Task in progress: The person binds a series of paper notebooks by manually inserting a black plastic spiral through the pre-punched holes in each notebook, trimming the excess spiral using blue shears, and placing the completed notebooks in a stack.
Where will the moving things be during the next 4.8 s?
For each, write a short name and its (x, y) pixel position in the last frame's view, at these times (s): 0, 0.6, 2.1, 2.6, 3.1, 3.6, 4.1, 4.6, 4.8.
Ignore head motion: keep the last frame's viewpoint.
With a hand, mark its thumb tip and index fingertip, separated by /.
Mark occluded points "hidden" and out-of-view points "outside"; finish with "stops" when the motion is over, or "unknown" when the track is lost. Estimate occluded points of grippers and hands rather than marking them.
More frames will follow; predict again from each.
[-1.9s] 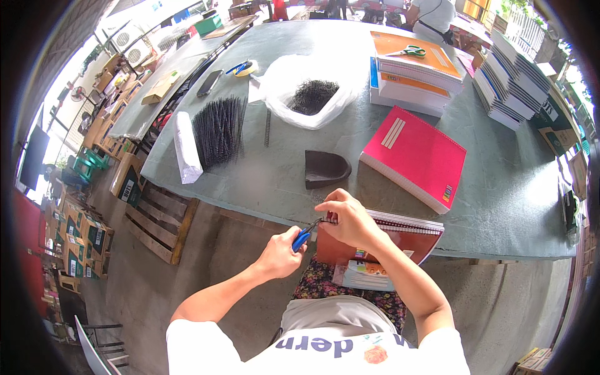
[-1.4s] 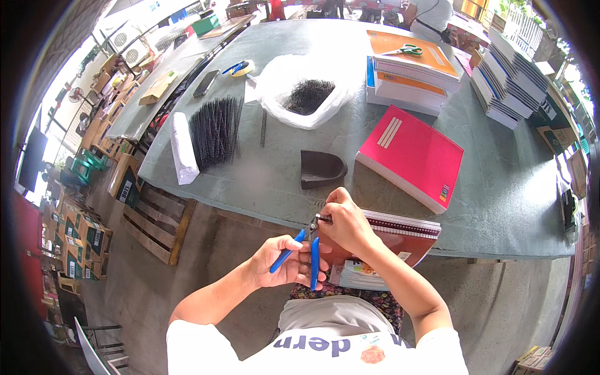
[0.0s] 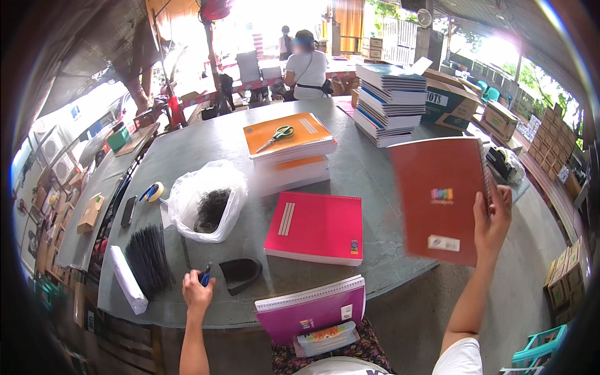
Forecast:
blue-handled shears: (204, 277) (205, 291) stops
brown notebook: (441, 199) (430, 231) stops
purple notebook: (312, 314) (312, 314) (301, 323) stops
black plastic spiral: hidden (164, 245) hidden (224, 359) (226, 357) (227, 354) stops
left hand: (212, 279)/(198, 276) (166, 261)/(169, 267) (258, 337)/(258, 316) (255, 322)/(260, 322) (258, 328)/(258, 325) (269, 334)/(265, 331) (267, 328)/(266, 328) stops
right hand: (480, 199)/(487, 180) (332, 269)/(328, 268) (284, 325)/(270, 314) (286, 330)/(270, 317) (290, 341)/(274, 333) stops

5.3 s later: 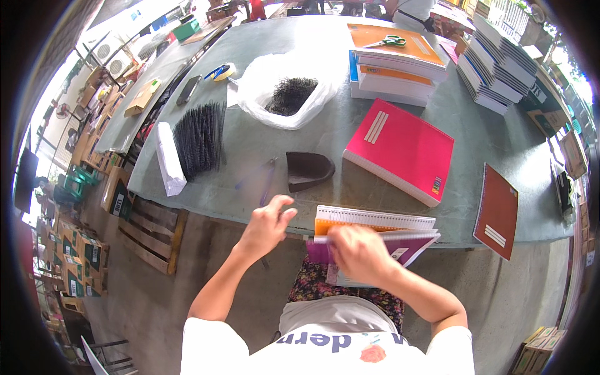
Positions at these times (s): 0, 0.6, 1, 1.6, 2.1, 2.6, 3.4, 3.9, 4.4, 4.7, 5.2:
purple notebook: (380, 250) (369, 245) (371, 246) (374, 245) (380, 246) (378, 242) (364, 247) (365, 250) (370, 248) (374, 247) (379, 247)
black rubber pad: (309, 171) (309, 171) (309, 171) (309, 171) (309, 171) (309, 171) (315, 242) (322, 239) (329, 220) (344, 238) (357, 238)
black plastic spiral: (264, 260) (300, 236) (300, 233) (312, 229) (305, 228) (302, 227) (255, 222) (256, 211) (339, 226) (351, 223) (317, 212)
left hand: (292, 216)/(289, 208) (289, 230)/(305, 232) (292, 241)/(294, 232) (309, 232)/(308, 230) (302, 237)/(301, 226) (295, 208)/(294, 200) (303, 239)/(306, 225) (309, 233)/(316, 225) (315, 212)/(321, 197) (335, 230)/(345, 215) (350, 228)/(363, 219)
right hand: (335, 252)/(335, 238) (319, 232)/(322, 222) (321, 232)/(322, 227) (319, 231)/(323, 223) (319, 233)/(319, 226) (315, 232)/(319, 222) (363, 238)/(369, 233) (358, 237)/(364, 232) (406, 249)/(407, 239) (403, 248)/(404, 236) (402, 246)/(403, 236)

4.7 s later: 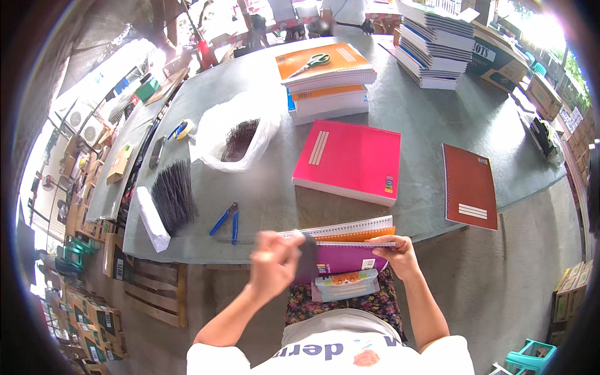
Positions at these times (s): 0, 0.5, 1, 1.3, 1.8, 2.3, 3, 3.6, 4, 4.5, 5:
blue-handled shears: (229, 219) (229, 219) (229, 219) (229, 219) (229, 219) (229, 219) (229, 219) (229, 219) (229, 219) (230, 237) (266, 264)
purple notebook: (342, 259) (348, 258) (349, 257) (333, 255) (329, 254) (332, 265) (346, 263) (316, 264) (335, 260) (328, 257) (327, 258)
black rubber pad: (304, 258) (319, 255) (337, 252) (345, 273) (364, 280) (283, 197) (273, 196) stops
black plastic spiral: (314, 243) (280, 240) (284, 238) (320, 238) (324, 239) (326, 250) (312, 248) (316, 251) (299, 245) (321, 238) (326, 239)
left hand: (294, 252)/(296, 237) (309, 247)/(317, 237) (329, 247)/(336, 234) (343, 264)/(353, 254) (370, 258)/(380, 247) (288, 190)/(288, 180) (370, 258)/(365, 246) (382, 264)/(384, 257) (361, 240)/(359, 217) (232, 246)/(233, 239) (271, 275)/(277, 267)
right hand: (371, 253)/(369, 242) (370, 251)/(368, 241) (376, 243)/(373, 239) (380, 240)/(375, 239) (393, 234)/(375, 233) (375, 247)/(374, 239) (376, 252)/(377, 244) (379, 265)/(380, 259) (386, 245)/(383, 238) (273, 251)/(273, 246) (279, 253)/(264, 250)

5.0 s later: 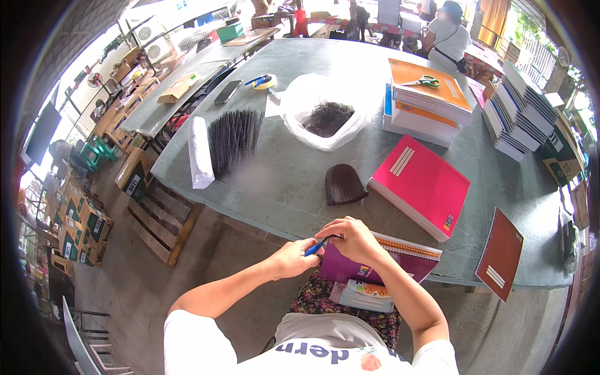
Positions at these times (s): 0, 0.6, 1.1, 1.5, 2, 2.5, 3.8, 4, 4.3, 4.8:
blue-handled shears: (316, 247) (307, 268) (311, 266) (298, 194) (292, 199) stops
brown notebook: (500, 253) (500, 253) (500, 253) (500, 253) (500, 253) (500, 253) (500, 253) (500, 253) (492, 229) (523, 221)
purple notebook: (377, 264) (378, 264) (375, 262) (376, 261) (385, 279) (378, 271) (494, 258) (494, 258) (488, 271) (488, 271)
orange notebook: (405, 249) (405, 249) (405, 249) (405, 249) (405, 249) (405, 249) (387, 261) (387, 262) (379, 264) (379, 264)
black plastic spiral: (384, 247) (390, 248) (407, 250) (378, 239) (401, 275) (396, 262) (484, 245) (484, 245) (494, 233) hidden
left hand: (313, 259)/(319, 253) (313, 267)/(326, 270) (321, 262)/(326, 265) (300, 200)/(293, 183) (360, 276)/(354, 267) (349, 264)/(358, 253) (333, 247)/(341, 231) (332, 248)/(340, 232) (336, 226)/(340, 212) (256, 171)/(248, 159)
right hand: (331, 242)/(319, 233) (334, 242)/(333, 232) (336, 234)/(342, 225) (364, 208)/(373, 184) (445, 254)/(453, 242) (432, 263)/(440, 251) (507, 263)/(514, 259) (508, 266)/(515, 262) (482, 238)/(494, 244) (545, 220)/(544, 216)

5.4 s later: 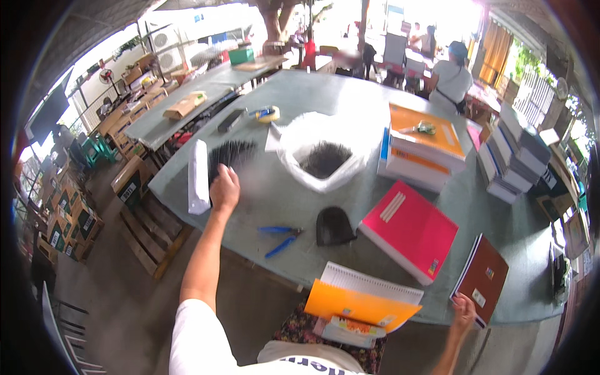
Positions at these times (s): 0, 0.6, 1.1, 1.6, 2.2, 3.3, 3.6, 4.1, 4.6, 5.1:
black rubber pad: (335, 227) (335, 227) (335, 227) (335, 227) (335, 227) (335, 227) (296, 244) (311, 298) (322, 294) (332, 281)
black plastic spiral: hidden hidden (311, 277) (303, 280) (307, 281) (295, 275) (304, 275) (304, 274) (326, 279) (348, 290)
left hand: (231, 170)/(227, 173) (292, 275)/(296, 261) (311, 289)/(306, 286) (299, 281)/(303, 277) (303, 283)/(304, 271) (329, 223)/(316, 210) (285, 223)/(280, 205) (306, 295)/(316, 291) (313, 286)/(324, 281) (324, 274)/(329, 265)
right hand: (458, 301)/(462, 295) (420, 300)/(407, 305) (317, 286)/(320, 268) (318, 290)/(315, 283) (321, 288)/(317, 279) (313, 282)/(318, 280) (325, 278)/(322, 266) (364, 300)/(368, 297) (363, 300)/(367, 300) (360, 301)/(363, 300)

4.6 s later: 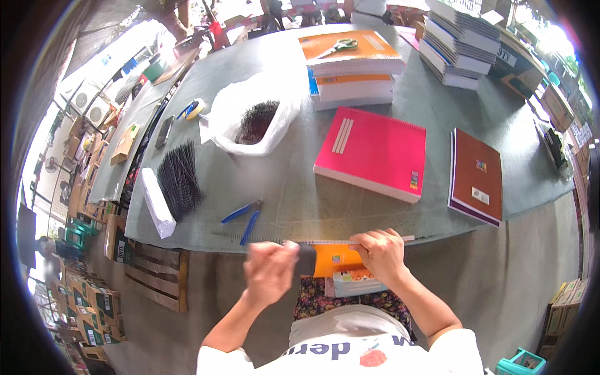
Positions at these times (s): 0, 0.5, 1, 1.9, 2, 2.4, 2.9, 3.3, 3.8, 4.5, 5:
blue-handled shears: (247, 217) (247, 217) (247, 217) (247, 217) (247, 217) (247, 217) (247, 217) (247, 217) (247, 217) (272, 251) (275, 252)
orange notebook: (345, 259) (346, 258) (354, 254) (367, 253) (357, 253) (350, 254) (351, 253) (339, 251) (337, 248) (346, 250) (346, 251)
black rubber pad: (304, 260) (306, 243) (315, 233) (366, 236) (373, 248) (383, 228) (333, 209) (301, 196) stops
black plastic spiral: (305, 241) (333, 242) (350, 237) (376, 239) (311, 233) (305, 235) (351, 235) (336, 235) (321, 232) (354, 224) (356, 227)
left hand: (291, 256)/(296, 247) (293, 239)/(291, 229) (318, 235)/(324, 224) (360, 227)/(366, 216) (367, 235)/(377, 226) (385, 231)/(392, 217) (319, 190)/(334, 178) (398, 249)/(398, 241) (392, 238)/(393, 221) (275, 265)/(281, 255) (277, 263)/(278, 260)
right hand: (354, 246)/(358, 245) (351, 249)/(353, 246) (391, 251)/(388, 243) (393, 242)/(388, 235) (403, 237)/(391, 234) (406, 230)/(386, 235) (386, 241)/(382, 235) (388, 251)/(383, 247) (391, 245)/(389, 231) (288, 231)/(281, 224) (291, 238)/(276, 239)

